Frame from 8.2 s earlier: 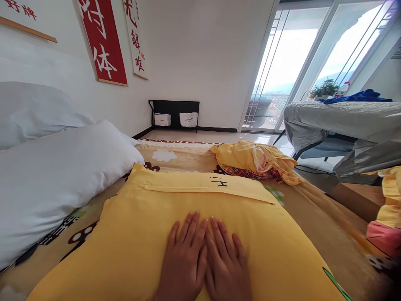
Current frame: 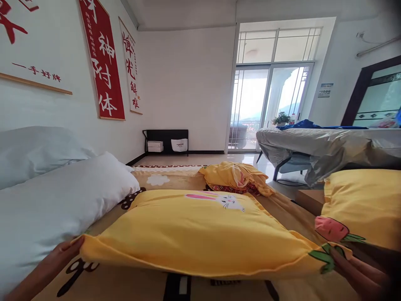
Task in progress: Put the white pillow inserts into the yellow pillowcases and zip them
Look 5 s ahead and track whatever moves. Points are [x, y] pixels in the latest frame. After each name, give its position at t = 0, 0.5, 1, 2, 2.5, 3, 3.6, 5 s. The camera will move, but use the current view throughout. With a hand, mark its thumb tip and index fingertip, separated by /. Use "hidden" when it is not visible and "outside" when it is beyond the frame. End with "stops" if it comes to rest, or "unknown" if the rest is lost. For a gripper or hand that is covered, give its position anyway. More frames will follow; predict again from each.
yellow pillow with rabbit print: hidden hidden [197, 247] [196, 240] [200, 241] [198, 241] [198, 241] [202, 231]

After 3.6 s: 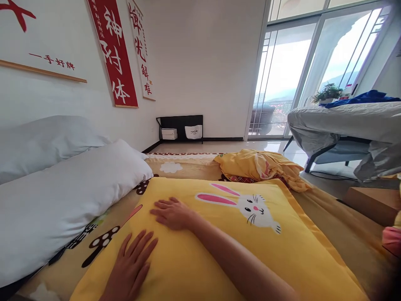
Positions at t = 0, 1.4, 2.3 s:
yellow pillow with rabbit print: [210, 234] [217, 227] [210, 235]
left hand: [146, 261]/[157, 240] [171, 187]/[171, 183] [166, 187]/[166, 183]
right hand: [155, 220]/[150, 211] [109, 282]/[104, 257] [225, 197]/[224, 188]

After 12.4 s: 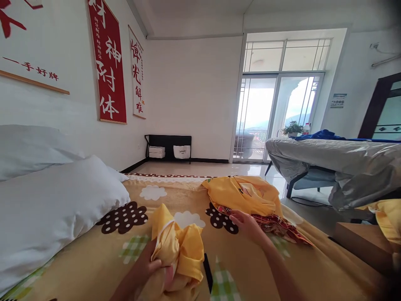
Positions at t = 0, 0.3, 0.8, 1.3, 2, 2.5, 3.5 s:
empty yellow pillowcase: [175, 255] [179, 257] [205, 256] [191, 249] [184, 244] [176, 255] [176, 254]
left hand: [159, 260]/[167, 239] outside/[182, 300] [175, 261]/[176, 257] [134, 238]/[137, 225] [137, 238]/[138, 219] [167, 248]/[168, 248] [182, 284]/[186, 270]
right hand: [231, 217]/[229, 214] [197, 260]/[182, 233] [226, 235]/[223, 235] [216, 247]/[207, 234] [209, 222]/[208, 225] [208, 228]/[209, 222] [213, 227]/[208, 228]

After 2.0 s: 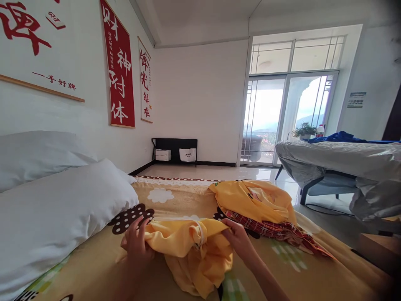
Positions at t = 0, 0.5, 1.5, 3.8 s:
empty yellow pillowcase: [191, 249] [181, 259] [182, 259] [179, 262]
left hand: [147, 240]/[147, 221] [176, 252]/[176, 252] [192, 289]/[196, 275] [178, 273]/[187, 267]
right hand: [218, 227]/[216, 230] [217, 233]/[218, 227] [222, 233]/[217, 234] [222, 289]/[214, 274]

